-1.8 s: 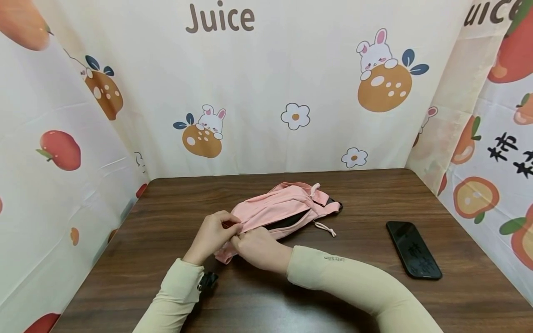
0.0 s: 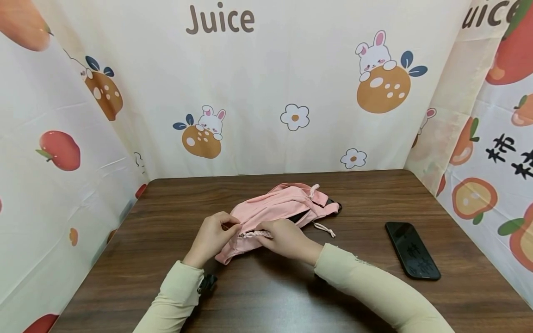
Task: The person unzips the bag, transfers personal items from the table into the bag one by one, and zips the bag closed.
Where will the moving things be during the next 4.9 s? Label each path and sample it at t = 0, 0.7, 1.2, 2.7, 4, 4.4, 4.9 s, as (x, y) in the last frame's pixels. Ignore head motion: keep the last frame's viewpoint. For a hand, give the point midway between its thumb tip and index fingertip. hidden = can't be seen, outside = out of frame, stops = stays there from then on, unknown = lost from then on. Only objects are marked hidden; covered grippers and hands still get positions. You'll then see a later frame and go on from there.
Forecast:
right hand: (258, 240) (271, 235) (281, 229) (318, 216) (340, 210) (338, 219) (334, 231)

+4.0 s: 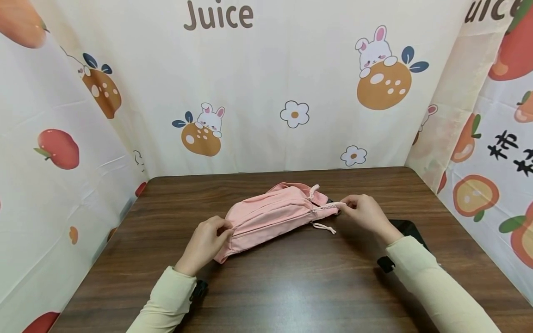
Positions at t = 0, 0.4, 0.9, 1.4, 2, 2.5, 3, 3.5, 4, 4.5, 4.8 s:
pink waist bag: (274, 216) (274, 216) (274, 217) (274, 217) (274, 216) (275, 216) (275, 216) (276, 220) (259, 207) stops
left hand: (231, 234) (232, 234) (233, 233) (233, 233) (234, 232) (246, 220) (270, 205) (295, 197) (311, 195) (317, 198) (314, 207)
right hand: (340, 208) (338, 217) (334, 229) (330, 238) (326, 224) (316, 211) stops

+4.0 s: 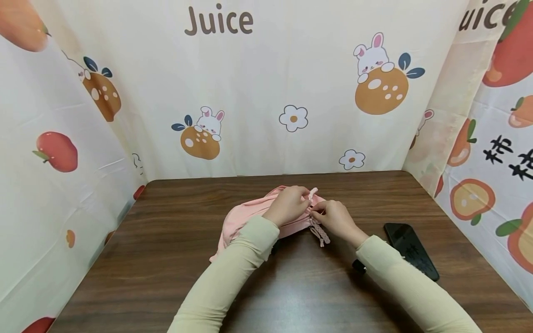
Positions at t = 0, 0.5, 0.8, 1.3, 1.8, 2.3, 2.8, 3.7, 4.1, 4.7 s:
pink waist bag: (258, 210) (261, 209) (260, 209) (260, 210) (261, 210) (260, 210) (258, 209) (276, 222) (274, 221) (274, 218)
left hand: (310, 198) (316, 201) (313, 210) (314, 208) (314, 200) (313, 195) (309, 197) (295, 196) (290, 197) (279, 198)

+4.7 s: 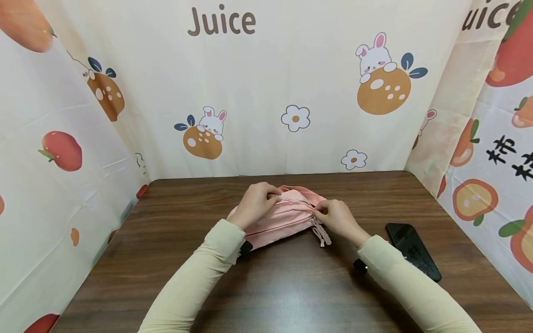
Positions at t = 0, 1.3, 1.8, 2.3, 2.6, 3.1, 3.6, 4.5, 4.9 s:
left hand: (281, 198) (247, 204) (234, 210) (223, 212) (219, 217) (215, 226) (213, 234) (205, 248) (207, 250)

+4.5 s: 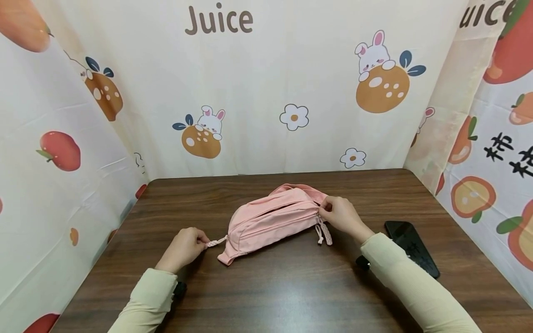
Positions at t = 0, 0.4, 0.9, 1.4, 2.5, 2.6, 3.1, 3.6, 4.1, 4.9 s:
left hand: (204, 247) (207, 249) (210, 248) (222, 230) (251, 217) (252, 217) (256, 215) (258, 213) stops
right hand: (322, 212) (321, 213) (319, 213) (332, 207) (402, 218) (407, 220) (419, 233) (414, 238) (411, 243) (412, 243)

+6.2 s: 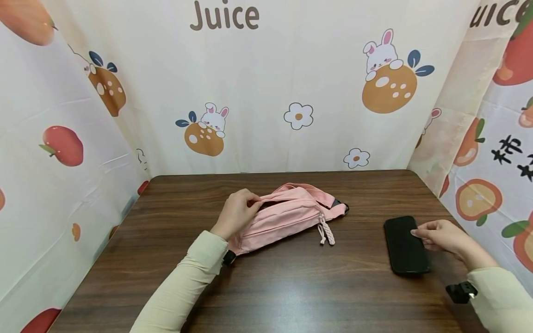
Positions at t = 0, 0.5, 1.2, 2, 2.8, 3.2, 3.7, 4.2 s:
pink waist bag: (278, 216) (279, 217) (278, 216) (277, 217) (266, 221) (266, 221) (265, 222) (295, 222)
black smartphone: (406, 245) (388, 238) (351, 216) (303, 209) (287, 218) (288, 229) (286, 234) (276, 218)
right hand: (417, 234) (401, 229) (363, 208) (316, 199) (298, 211) (298, 219) (298, 224) (288, 212)

